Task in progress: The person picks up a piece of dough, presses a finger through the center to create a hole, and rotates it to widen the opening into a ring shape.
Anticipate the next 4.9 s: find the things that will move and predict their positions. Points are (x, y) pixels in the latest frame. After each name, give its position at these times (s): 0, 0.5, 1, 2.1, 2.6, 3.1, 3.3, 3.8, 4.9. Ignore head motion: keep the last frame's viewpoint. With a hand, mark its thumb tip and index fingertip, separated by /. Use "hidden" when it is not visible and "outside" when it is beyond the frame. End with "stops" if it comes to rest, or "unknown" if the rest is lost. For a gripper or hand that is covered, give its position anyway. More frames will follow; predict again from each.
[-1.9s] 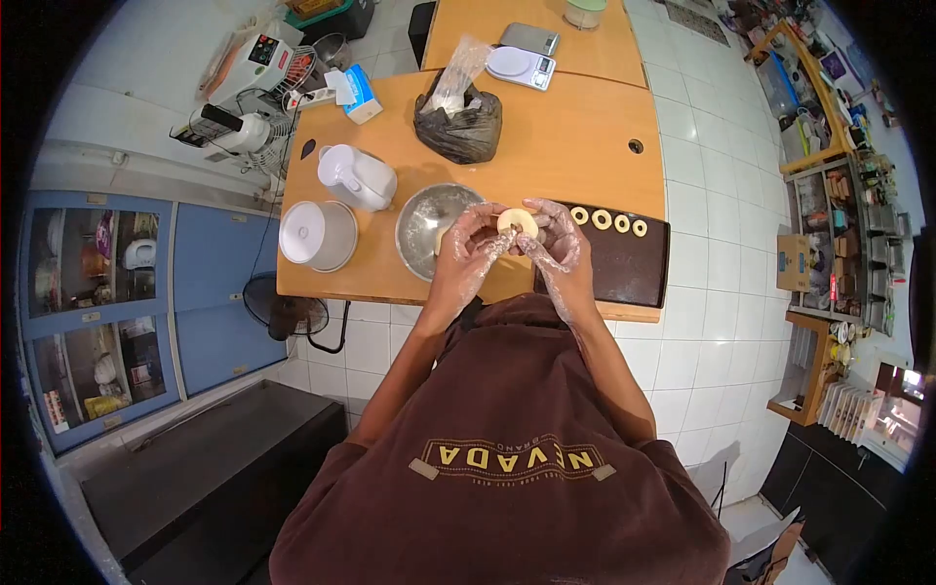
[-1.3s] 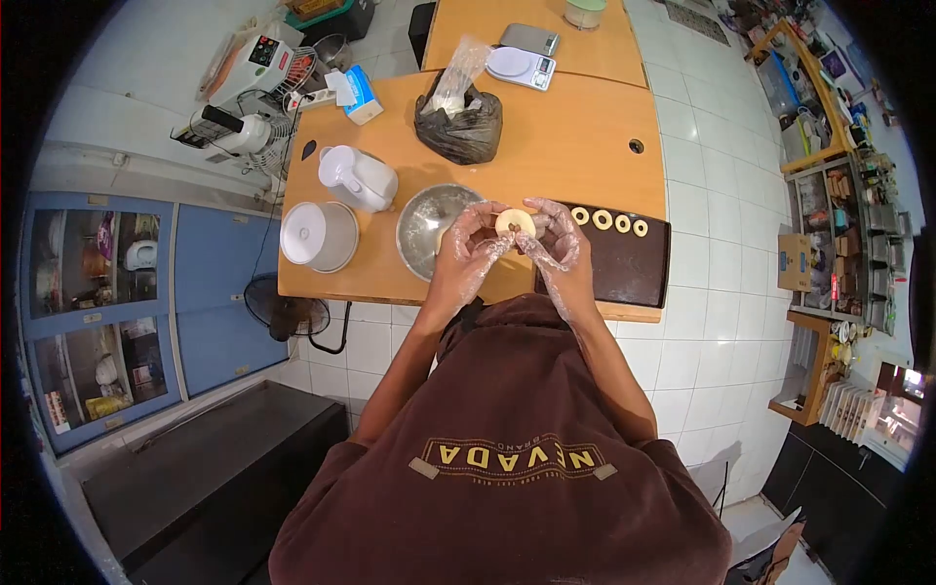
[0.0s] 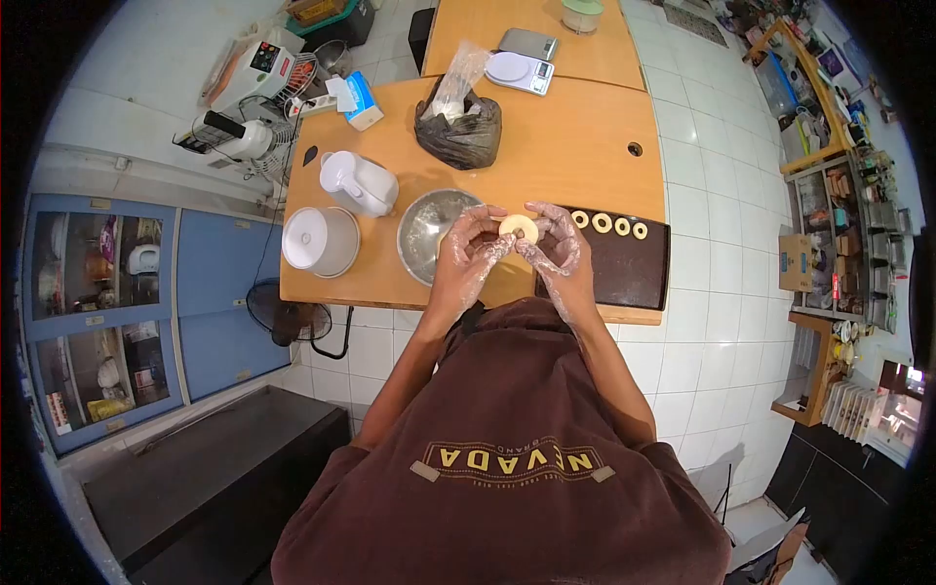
pale yellow dough ring: (518, 230) (516, 230) (511, 233) (509, 234) (499, 237) (504, 245) (504, 245) (505, 244) (510, 236)
left hand: (511, 242)/(503, 212) (512, 246)/(502, 215) (508, 247)/(499, 215) (502, 247)/(494, 219) (484, 238)/(482, 215) (502, 261)/(501, 238) (492, 257)/(489, 239) (497, 254)/(495, 233) (500, 242)/(498, 220)
right hand: (519, 244)/(528, 206) (518, 244)/(528, 208) (512, 250)/(522, 211) (508, 253)/(520, 214) (509, 257)/(514, 227) (510, 260)/(513, 241) (510, 258)/(513, 246) (508, 259)/(512, 234) (513, 244)/(516, 220)

